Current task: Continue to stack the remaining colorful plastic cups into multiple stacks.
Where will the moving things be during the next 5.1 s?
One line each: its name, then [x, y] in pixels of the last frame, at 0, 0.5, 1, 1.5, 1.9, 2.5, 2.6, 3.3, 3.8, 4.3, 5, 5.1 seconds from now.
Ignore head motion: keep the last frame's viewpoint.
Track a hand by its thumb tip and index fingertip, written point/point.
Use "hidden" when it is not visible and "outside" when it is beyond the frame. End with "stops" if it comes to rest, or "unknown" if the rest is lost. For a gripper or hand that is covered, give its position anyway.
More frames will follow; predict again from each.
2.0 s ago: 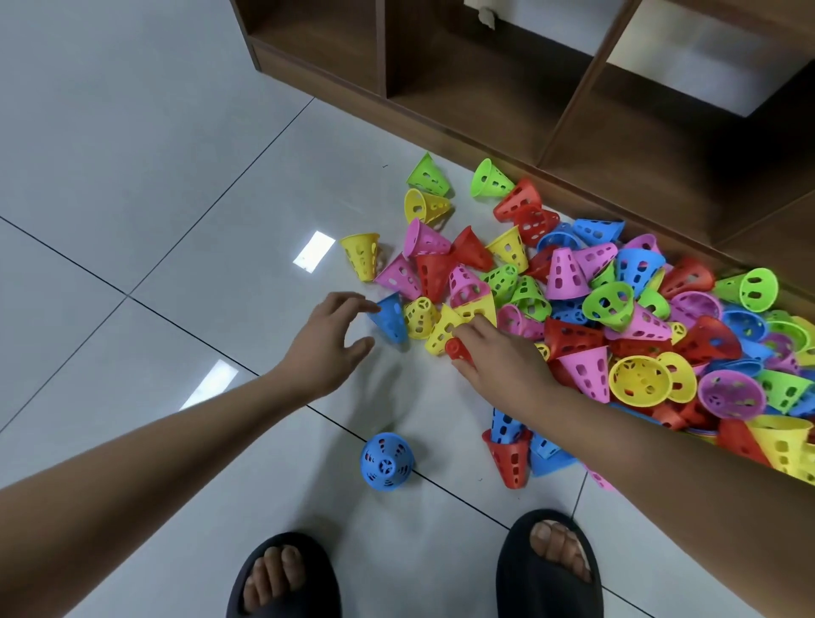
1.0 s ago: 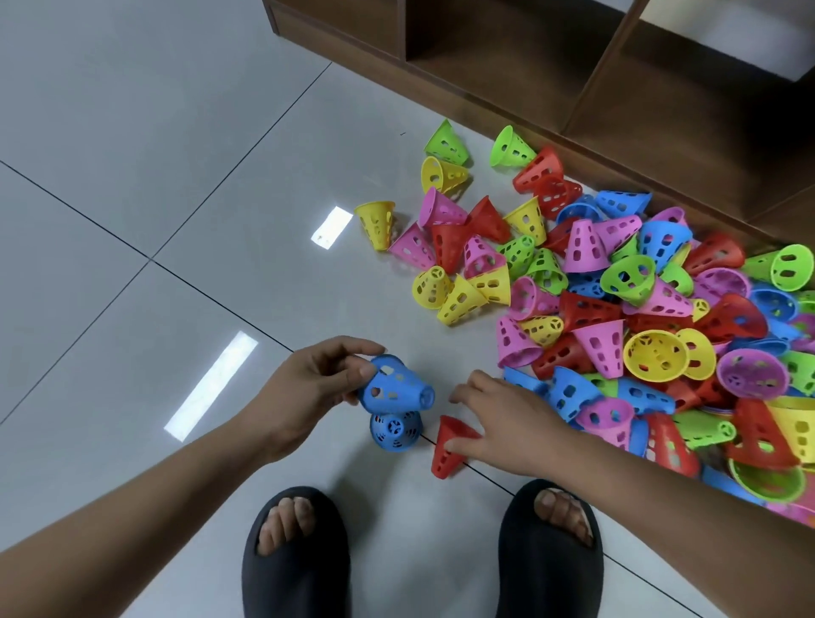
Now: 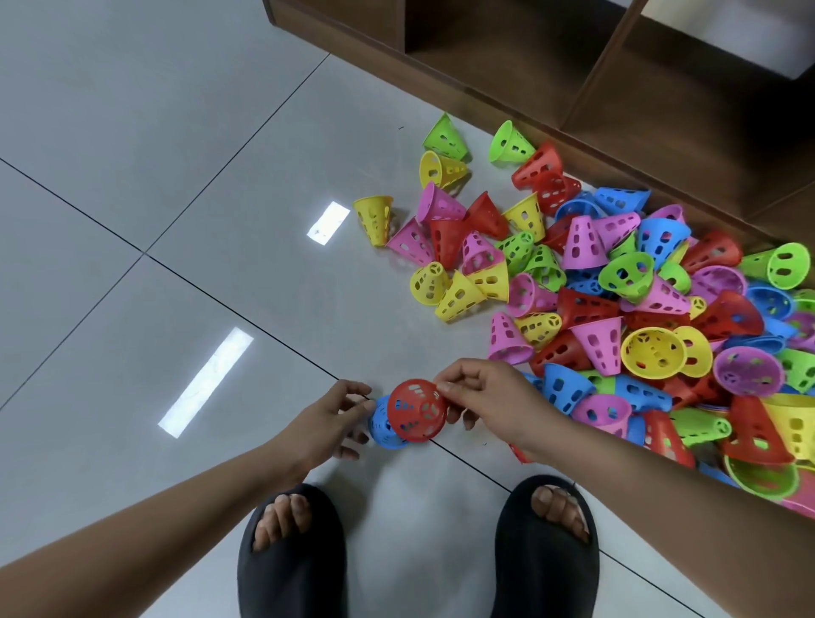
stack of colorful plastic cups: [390, 426] [413, 396] [422, 387] stops
red plastic cup: [416, 410] [416, 391] [415, 378] [415, 378] [415, 378] [415, 378] [415, 378] hidden hidden hidden hidden hidden
yellow plastic cup: [374, 218] [374, 218] [374, 218] [379, 221] [376, 264] [409, 316] [422, 350] [423, 387] [423, 387] [423, 387] hidden hidden
yellow plastic cup: [458, 297] [458, 297] [458, 297] [460, 307] [449, 311] [427, 377] [426, 392] hidden hidden hidden hidden hidden
yellow plastic cup: [492, 280] [492, 280] [492, 280] [492, 280] [492, 280] [492, 280] [492, 280] [479, 298] [465, 327] [439, 343] [422, 396] [422, 396]
pink plastic cup: [411, 242] [411, 242] [411, 242] [411, 242] [411, 242] [411, 242] [411, 242] [411, 242] [411, 242] [410, 253] [425, 346] [427, 360]
left hand: [373, 401]/[375, 396] [383, 378]/[387, 378] [370, 273]/[373, 261] [374, 257]/[383, 230] [358, 274]/[366, 269] [379, 298]/[391, 291] [396, 322]/[409, 318] [395, 354]/[405, 353] [405, 293]/[412, 266] [392, 273]/[398, 252] [400, 335]/[404, 326] [402, 349]/[409, 339]
right hand: [444, 387]/[437, 390] [443, 381]/[439, 378] [478, 308]/[471, 298] [476, 312]/[474, 306] [473, 316]/[479, 300] [453, 367]/[449, 366] [451, 369]/[448, 372] [491, 313]/[484, 293] [489, 325]/[484, 323] [471, 346]/[466, 335] [456, 373]/[456, 371] [465, 365]/[464, 361]

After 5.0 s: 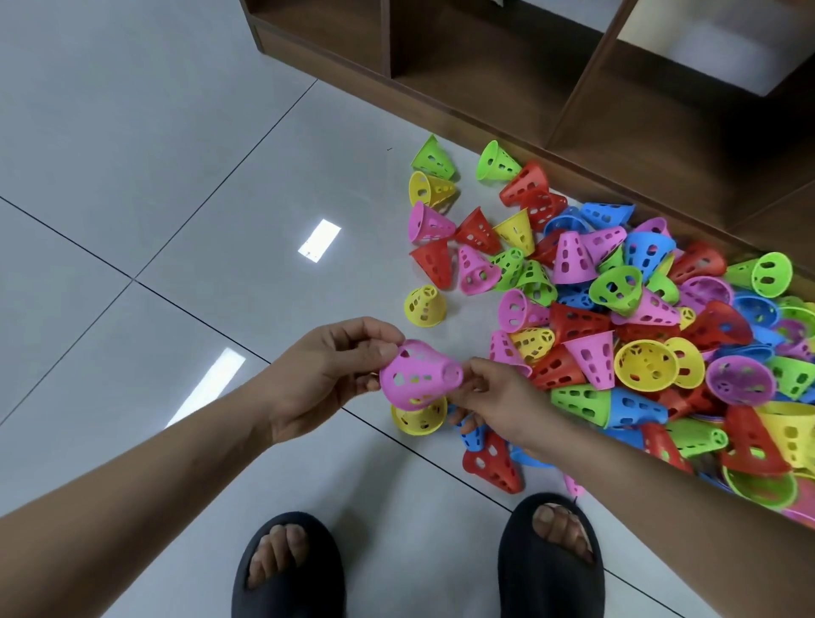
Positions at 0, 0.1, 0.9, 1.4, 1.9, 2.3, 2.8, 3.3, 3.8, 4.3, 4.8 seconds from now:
pink plastic cup: [419, 376] [421, 388] [421, 405] [421, 405] [421, 405] hidden hidden hidden hidden hidden hidden
blue plastic cup: [471, 431] [471, 431] [464, 420] [460, 407] [429, 414] [417, 408] hidden hidden hidden hidden hidden
yellow plastic cup: [425, 306] [425, 306] [425, 306] [427, 306] [409, 344] [398, 347] [417, 412] [418, 410] [400, 418] hidden hidden
blue plastic cup: hidden hidden hidden hidden hidden hidden [504, 405] [472, 372] [424, 405] [417, 411] [417, 411]
red plastic cup: [433, 262] [433, 262] [433, 262] [433, 262] [433, 262] [433, 262] [433, 262] [433, 262] [433, 262] [451, 259] [434, 274]
pink plastic cup: [507, 352] [507, 352] [507, 352] [507, 352] [507, 352] [507, 352] [507, 352] [507, 352] [507, 352] [507, 352] [477, 308]
left hand: [394, 358]/[397, 349] [396, 371]/[403, 361] [384, 372]/[392, 366] [420, 319]/[431, 290] [402, 350]/[420, 324] [388, 348]/[393, 319] [413, 423]/[437, 393] [418, 432]/[434, 393] [407, 303]/[410, 297] [434, 277]/[445, 259] [410, 285]/[422, 276]
right hand: [452, 393]/[452, 390] [460, 384]/[459, 380] [480, 401]/[477, 401] [485, 377]/[477, 381] [456, 388]/[450, 389] [467, 387]/[465, 383] [506, 395]/[508, 379] [496, 351]/[492, 357] [453, 383]/[449, 390] [474, 373]/[454, 356] [500, 322]/[469, 294]

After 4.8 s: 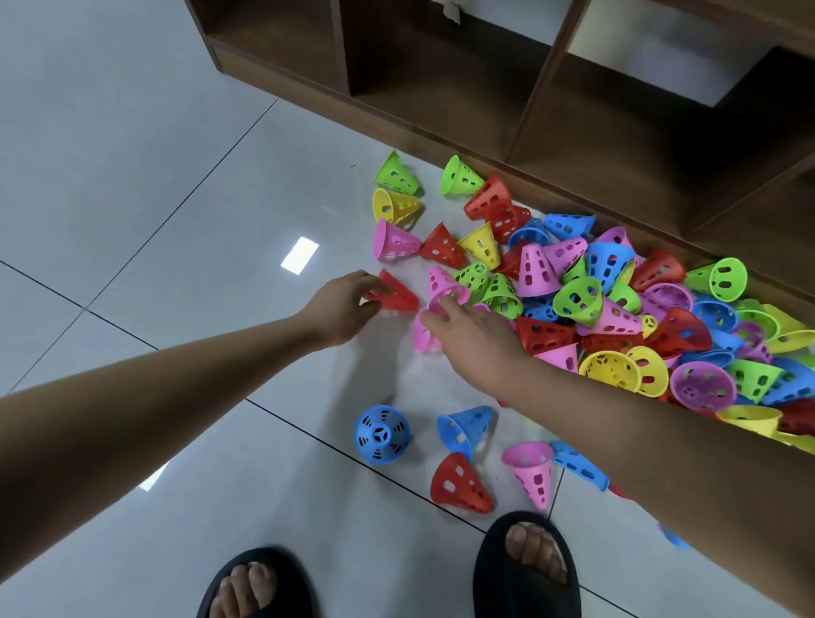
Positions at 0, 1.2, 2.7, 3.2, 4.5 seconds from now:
pink plastic cup: [428, 331] [377, 435] [363, 365] stops
red plastic cup: [460, 484] [460, 484] [460, 484] [464, 476] [387, 500]
blue plastic cup: [465, 429] [465, 429] [465, 429] [500, 461] [441, 407]
left hand: [373, 304]/[386, 294] [356, 414]/[367, 411] [436, 523]/[457, 509] [426, 506]/[446, 481] [374, 480]/[399, 458]
right hand: [464, 338]/[432, 311] [415, 417]/[418, 433] [489, 433]/[458, 424] [501, 436]/[480, 435] [470, 394]/[471, 397]

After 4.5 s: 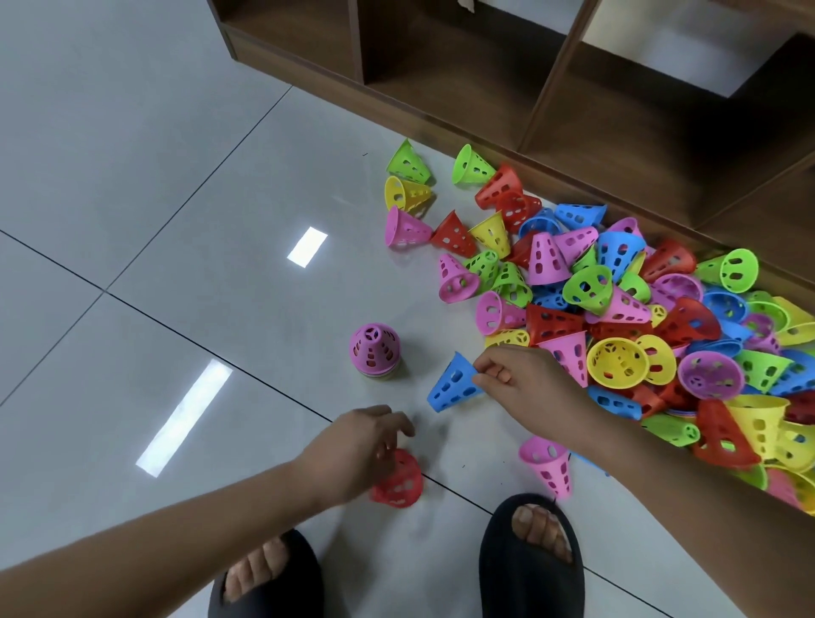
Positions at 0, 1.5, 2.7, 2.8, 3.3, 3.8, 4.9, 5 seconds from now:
red plastic cup: [397, 478] [359, 360] hidden hidden hidden hidden hidden hidden
blue plastic cup: [455, 384] [381, 338] [372, 360] [372, 360] [372, 360] hidden hidden hidden
pink plastic cup: [406, 229] [406, 229] [409, 224] [409, 226] [367, 256] [371, 334] [374, 349] [374, 349]
pink plastic cup: [457, 279] [457, 279] [445, 287] [442, 296] [383, 331] hidden hidden hidden
green plastic cup: [483, 268] [483, 268] [483, 268] [483, 268] [483, 268] [483, 268] [449, 278] [442, 274]
yellow plastic cup: [406, 195] [406, 195] [406, 195] [406, 195] [406, 195] [406, 195] [429, 213] [428, 214]
left hand: [384, 460]/[409, 439] [343, 338]/[348, 360] [400, 237]/[408, 224] [396, 228]/[403, 224] [340, 239]/[349, 233] [362, 299]/[371, 301] [420, 215]/[427, 189] [421, 220]/[430, 198]
right hand: [480, 378]/[481, 381] [412, 326]/[403, 331] [458, 281]/[455, 281] [457, 281]/[456, 283] [414, 322]/[409, 318] [423, 315]/[420, 312] [465, 268]/[462, 249] [459, 264]/[457, 247]

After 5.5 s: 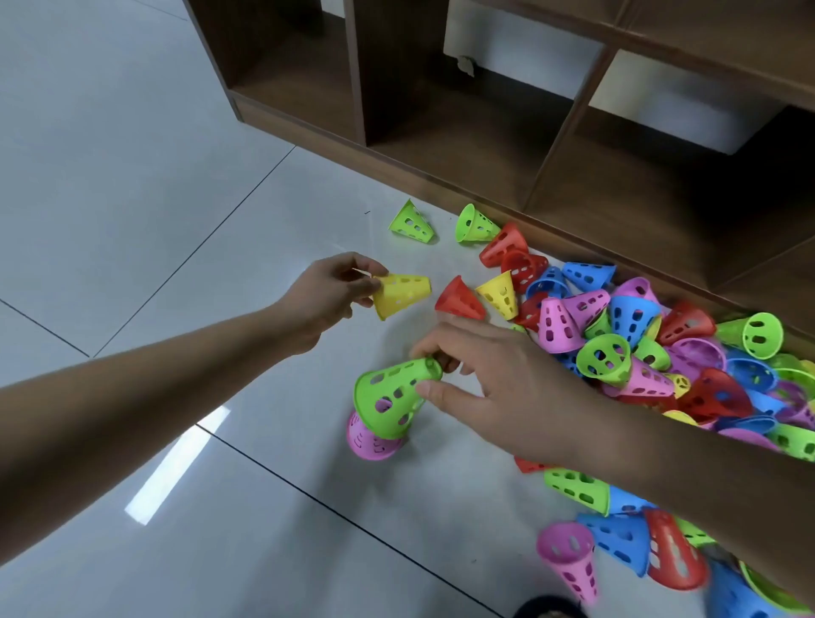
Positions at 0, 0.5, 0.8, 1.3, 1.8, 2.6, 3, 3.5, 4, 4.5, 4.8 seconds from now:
stack of colorful plastic cups: [376, 436] [376, 436] [376, 436] [376, 436] [391, 425] stops
green plastic cup: [392, 396] [361, 437] [361, 437] hidden hidden hidden hidden hidden hidden hidden hidden
yellow plastic cup: [400, 293] [396, 361] [376, 418] [374, 427] [389, 424] hidden hidden hidden hidden hidden hidden
red plastic cup: [460, 301] [460, 301] [454, 294] [465, 323] [399, 360] [389, 426] [389, 426] [389, 426] [389, 426] hidden hidden
yellow plastic cup: [499, 293] [499, 293] [499, 293] [499, 293] [499, 293] [486, 295] [484, 300] [436, 343] [393, 423] [393, 445] hidden
green plastic cup: [411, 223] [411, 223] [411, 223] [411, 223] [411, 223] [411, 223] [421, 226] [420, 286] [391, 377] [388, 413] [391, 420]
left hand: [372, 285]/[381, 277] [372, 336]/[386, 346] [372, 382]/[375, 397] [363, 396]/[362, 404] [376, 393]/[372, 411] [393, 248]/[396, 237] [417, 246]/[412, 224] [393, 281]/[393, 278] [369, 344]/[382, 348] [376, 376]/[386, 380] [376, 382]/[383, 388]
right hand: [423, 379]/[421, 363] [417, 415]/[420, 394] [466, 319]/[452, 302] [490, 316]/[466, 310] [426, 336]/[421, 339] [499, 299]/[483, 284] [498, 296]/[491, 295] [462, 328]/[458, 336] [412, 392]/[414, 395] [426, 377]/[427, 380] [503, 291]/[494, 283]

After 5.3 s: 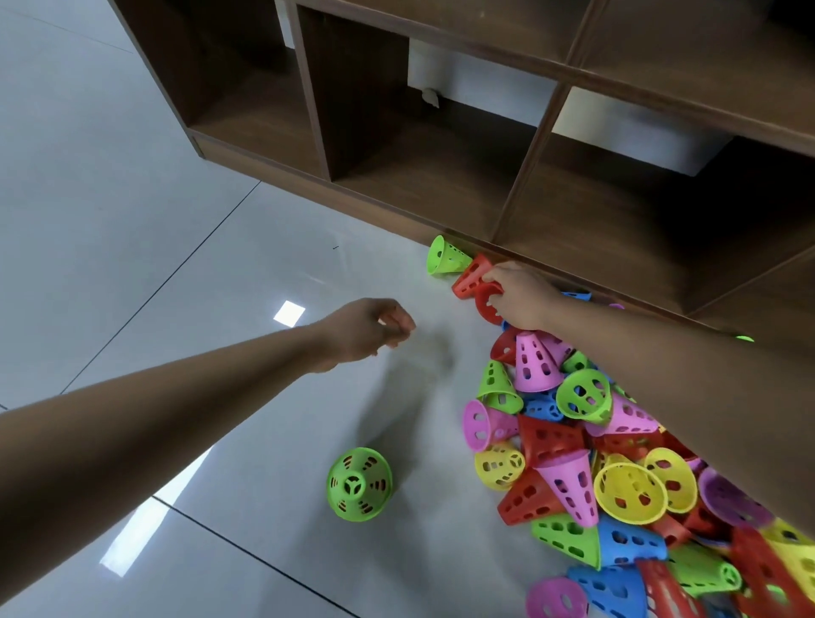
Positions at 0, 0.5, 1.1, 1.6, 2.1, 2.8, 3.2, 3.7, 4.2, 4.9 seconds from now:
stack of colorful plastic cups: [359, 484] [359, 484] [359, 484] [359, 484] [359, 484] [360, 483] [329, 426] [320, 382] stops
red plastic cup: [490, 302] [483, 306] [491, 322] [443, 367] [349, 483] hidden hidden hidden hidden hidden
green plastic cup: [446, 257] [447, 260] [451, 269] [423, 303] [357, 427] [357, 485] [323, 417] [309, 368] stops
left hand: [403, 329]/[412, 329] [438, 277]/[450, 258] [445, 295]/[454, 270] [395, 290]/[404, 290] [332, 389]/[360, 390] [327, 469]/[333, 482] [297, 400]/[311, 424] [286, 398]/[299, 429] [408, 504]/[416, 508] [524, 570]/[518, 574]
right hand: [493, 297]/[486, 275] [492, 296]/[482, 287] [518, 314]/[510, 311] [477, 356]/[466, 342] [385, 453]/[377, 450] [392, 509]/[389, 474] [351, 456]/[354, 413] [369, 457]/[367, 426] outside/[555, 616] outside

